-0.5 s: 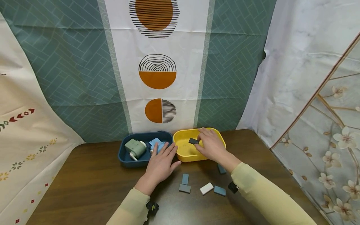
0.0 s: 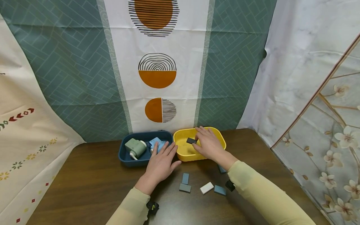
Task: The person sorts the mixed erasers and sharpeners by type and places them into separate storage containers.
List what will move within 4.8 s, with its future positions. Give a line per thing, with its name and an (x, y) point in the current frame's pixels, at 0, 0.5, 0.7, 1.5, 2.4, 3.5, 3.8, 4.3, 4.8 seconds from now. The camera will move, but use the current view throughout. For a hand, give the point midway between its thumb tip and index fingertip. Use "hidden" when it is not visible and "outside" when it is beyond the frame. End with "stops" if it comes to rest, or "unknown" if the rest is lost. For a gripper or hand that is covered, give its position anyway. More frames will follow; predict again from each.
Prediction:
right hand: (193, 144) (192, 144) (192, 143) (192, 141) (198, 142) (214, 144) (218, 145) (223, 147) (228, 149)

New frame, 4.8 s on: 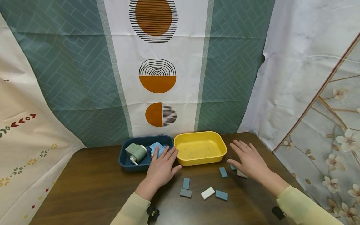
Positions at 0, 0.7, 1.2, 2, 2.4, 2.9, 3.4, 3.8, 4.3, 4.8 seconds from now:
right hand: (228, 153) (234, 158) (236, 161) (237, 170) (240, 175) (242, 179) (244, 180) (245, 180) (244, 177) (243, 172)

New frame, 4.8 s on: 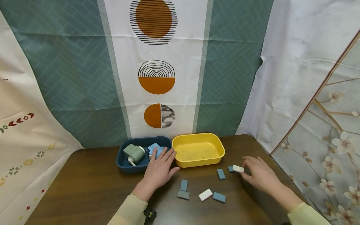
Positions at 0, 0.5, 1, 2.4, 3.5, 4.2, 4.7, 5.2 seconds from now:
white eraser: (238, 169) (237, 164) (235, 160) (220, 151) (210, 148) (205, 145) (204, 145) (201, 145)
right hand: (241, 173) (239, 168) (238, 164) (223, 155) (213, 152) (209, 149) (207, 148) (204, 148)

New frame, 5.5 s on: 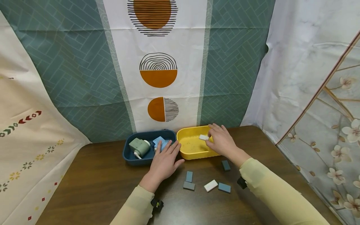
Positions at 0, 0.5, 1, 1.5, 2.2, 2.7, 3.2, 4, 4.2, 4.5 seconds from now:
white eraser: (204, 137) (201, 138) (198, 139) (197, 139) (197, 139) (196, 140) (196, 141) (197, 147) stops
right hand: (207, 140) (204, 142) (200, 142) (199, 142) stops

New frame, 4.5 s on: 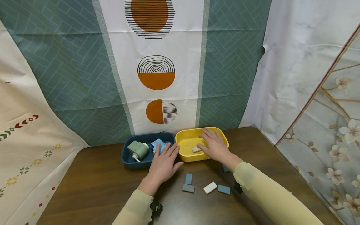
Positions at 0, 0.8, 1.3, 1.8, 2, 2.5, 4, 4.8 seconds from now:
right hand: (197, 142) (199, 146) (200, 153) (199, 159) (199, 162) (196, 168) (190, 180) (190, 179)

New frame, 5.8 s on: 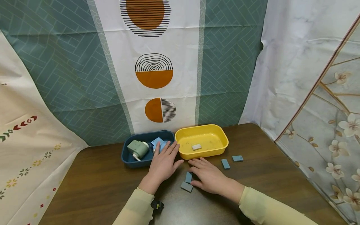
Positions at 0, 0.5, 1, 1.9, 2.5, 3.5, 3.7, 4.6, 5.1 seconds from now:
blue eraser: (188, 177) (189, 178) (191, 178) (194, 177) (196, 174) (200, 167) (201, 164) (203, 151) (203, 144)
right hand: (188, 178) (188, 178) (190, 179) (193, 179) (196, 176) (200, 169) (200, 166) (203, 153) (203, 147)

